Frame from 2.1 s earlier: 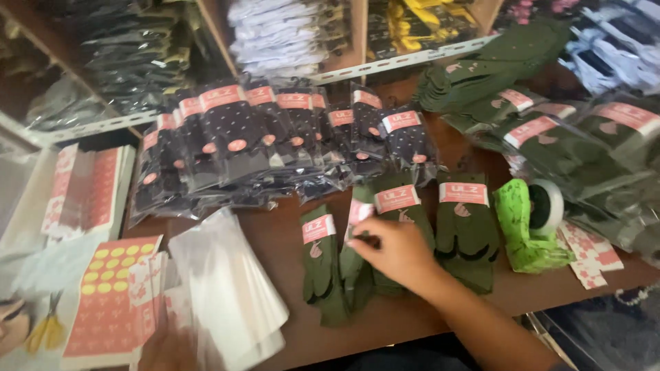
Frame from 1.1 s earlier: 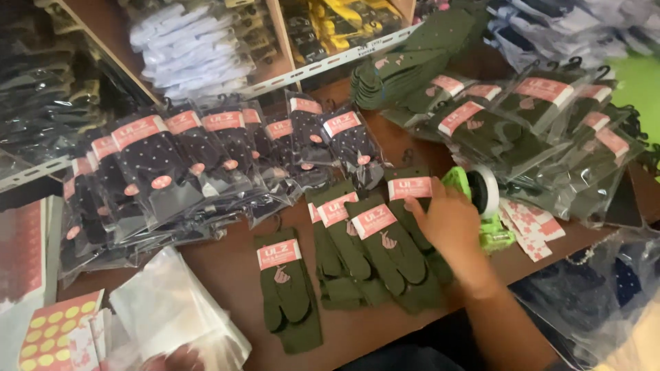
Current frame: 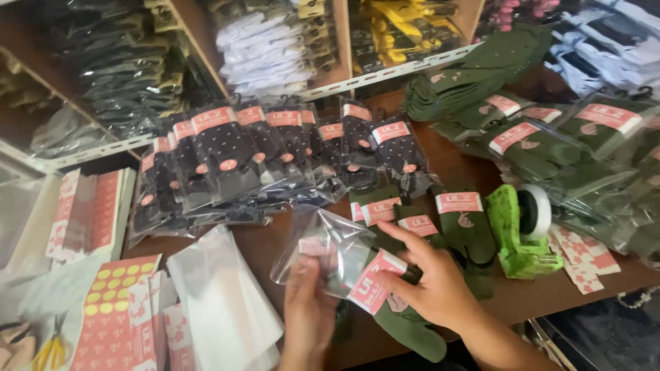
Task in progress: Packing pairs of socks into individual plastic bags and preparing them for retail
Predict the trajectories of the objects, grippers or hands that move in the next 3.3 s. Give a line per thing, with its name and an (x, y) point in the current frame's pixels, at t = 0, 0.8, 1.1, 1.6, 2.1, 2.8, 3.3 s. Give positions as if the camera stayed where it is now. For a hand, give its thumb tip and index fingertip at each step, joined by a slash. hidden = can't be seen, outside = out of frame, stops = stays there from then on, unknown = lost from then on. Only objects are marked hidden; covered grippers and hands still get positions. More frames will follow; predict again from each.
green sock pair with pink label: (397, 304) (387, 311) (372, 297) (335, 270) (368, 299) (344, 301) (402, 280)
clear plastic bag: (322, 250) (323, 255) (315, 263) (328, 263) (355, 292) (337, 295) (399, 274)
left hand: (311, 264)/(317, 251) (355, 286)/(343, 266) (319, 265)/(311, 243) (277, 272)/(326, 237) (332, 262)/(323, 243) (239, 268)/(251, 270) (388, 279)/(377, 266)
right hand: (377, 278)/(378, 226) (373, 292)/(374, 244) (388, 279)/(374, 254) (319, 255)/(321, 189) (335, 264)/(324, 218) (392, 290)/(391, 252) (455, 254)/(434, 250)

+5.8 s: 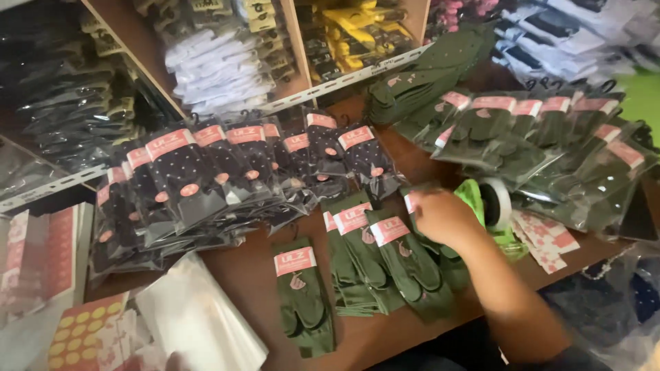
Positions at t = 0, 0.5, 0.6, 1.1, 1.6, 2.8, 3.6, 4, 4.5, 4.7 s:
green sock pair with pink label: (431, 222) (433, 221) (434, 220) (379, 325) (388, 326) (307, 282) (359, 324) (338, 324) (399, 315) (376, 267)
clear plastic bag: hidden (195, 318) (244, 336) (297, 256) (298, 254) (299, 273) (347, 310) (329, 321) (398, 310) (374, 261)
right hand: (418, 214)/(412, 212) (432, 199)/(440, 190) (443, 209)/(446, 193) (403, 334)/(419, 335) (405, 338)/(422, 333) (291, 257)/(282, 222) (322, 277)/(321, 251) (369, 308)/(361, 274) (524, 344)/(477, 340) (387, 219)/(384, 219)

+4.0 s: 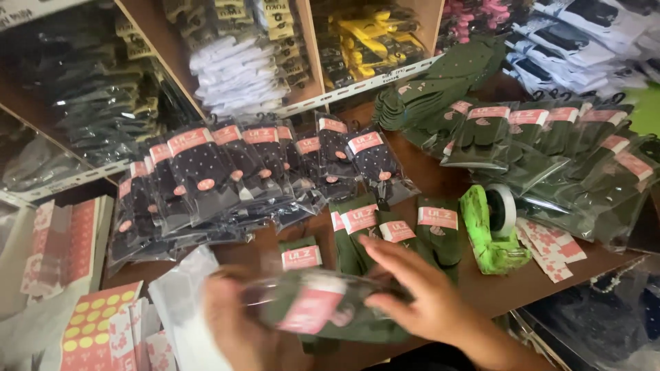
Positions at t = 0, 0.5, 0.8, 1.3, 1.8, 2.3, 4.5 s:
green sock pair with pink label: (404, 242) (404, 242) (404, 242) (404, 242) (404, 242) (404, 242) (413, 268)
green sock pair with pink label: (340, 307) (399, 302) (380, 261) (402, 265) (425, 286) (433, 293) (522, 143)
clear plastic bag: (332, 305) (399, 297) (379, 255) (401, 260) (426, 286) (433, 293) (520, 144)
left hand: (235, 285)/(254, 288) (379, 294)/(378, 284) (359, 233)/(357, 236) (358, 241)/(370, 222) (371, 271)/(385, 284) (400, 277)/(385, 273) (176, 342)/(169, 340)
right hand: (371, 295)/(364, 262) (512, 319)/(471, 321) (392, 215)/(389, 216) (425, 222)/(412, 217) (456, 247)/(463, 272) (507, 249)/(506, 246) (416, 247)/(419, 248)

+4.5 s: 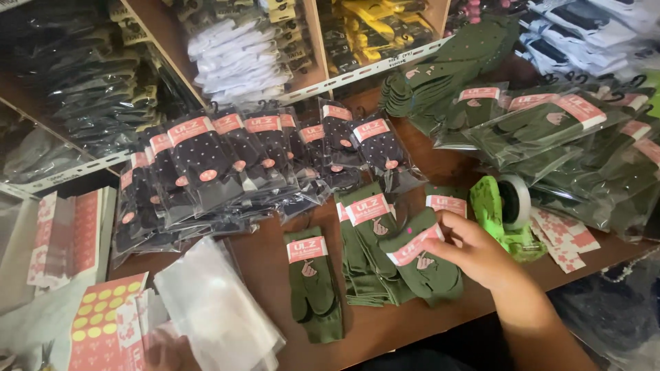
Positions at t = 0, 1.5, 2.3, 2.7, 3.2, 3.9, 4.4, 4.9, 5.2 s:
green sock pair with pink label: (425, 263) (422, 290) (374, 303) (380, 306) (352, 303) (387, 264) (425, 259) (459, 262) (458, 269)
clear plastic bag: (219, 304) (351, 249) (349, 295) (368, 310) (346, 302) (385, 260) (429, 250) (467, 257) (466, 265)
left hand: (187, 335)/(179, 333) (368, 263)/(358, 235) (341, 255)/(337, 235) (344, 271)/(346, 270) (259, 268)/(264, 275) (364, 231)/(370, 226) (372, 248)/(384, 227) (407, 265)/(375, 286) (406, 265)/(376, 285)
right hand: (427, 241)/(430, 242) (400, 257)/(390, 231) (366, 256)/(358, 236) (363, 273)/(360, 265) (423, 294)/(420, 291) (394, 216)/(394, 223) (415, 213)/(408, 211) (518, 232)/(517, 245) (526, 247)/(524, 247)

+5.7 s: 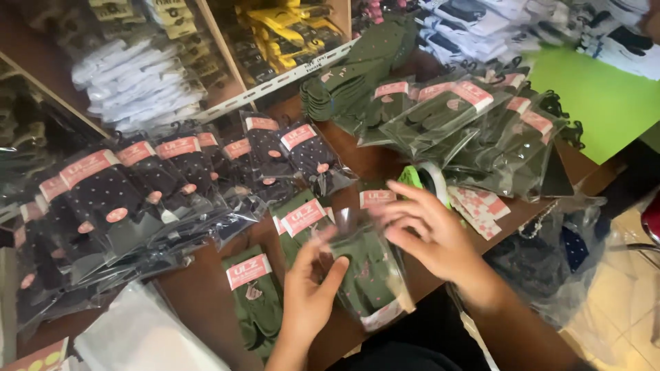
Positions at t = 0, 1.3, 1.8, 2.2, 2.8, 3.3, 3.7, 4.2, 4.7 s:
green sock pair with pink label: (367, 273) (352, 271) (450, 118) stops
green sock pair with pink label: (307, 231) (307, 231) (307, 231) (310, 236) (298, 316) (291, 323) (316, 316) (274, 287) (239, 369)
clear plastic bag: (367, 270) (350, 267) (448, 120) stops
clear plastic bag: hidden hidden hidden hidden (162, 264) (181, 259) (234, 257) (245, 275) (258, 336)
left hand: (341, 258)/(328, 235) (334, 285)/(310, 290) unknown
right hand: (390, 237)/(391, 191) (365, 272)/(369, 207) (485, 151)/(464, 115) (305, 220)/(320, 204) (325, 309)/(323, 297) (320, 314)/(324, 297) (315, 292)/(313, 240) (279, 258)/(264, 232) outside/(259, 310)

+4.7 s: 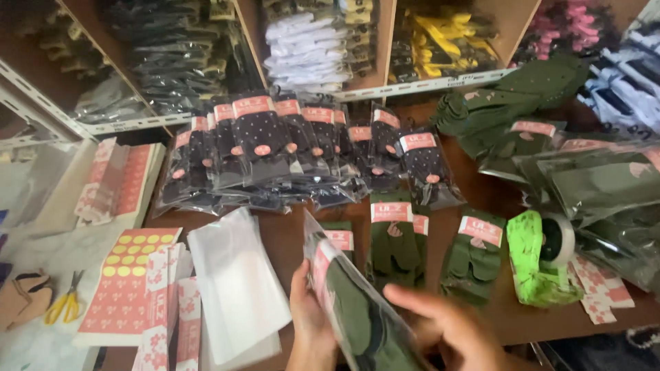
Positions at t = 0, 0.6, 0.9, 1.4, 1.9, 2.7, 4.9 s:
green sock pair with pink label: (361, 314) (394, 305) (391, 308) (391, 296) (412, 279) (457, 297) (611, 165)
clear plastic bag: (353, 299) (385, 297) (386, 302) (391, 296) (410, 271) (455, 298) (609, 166)
left hand: (306, 262)/(337, 262) (374, 268)/(351, 242) (350, 256)/(354, 265) (281, 240)/(270, 224) (395, 246)/(398, 244) (409, 269)/(407, 281) (169, 310)/(179, 298)
right hand: (391, 366)/(384, 275) (372, 241)/(374, 231) (369, 272)/(373, 257) (492, 309)/(487, 294) (434, 227)/(431, 230) (482, 263)/(491, 285) (390, 218)/(410, 220)

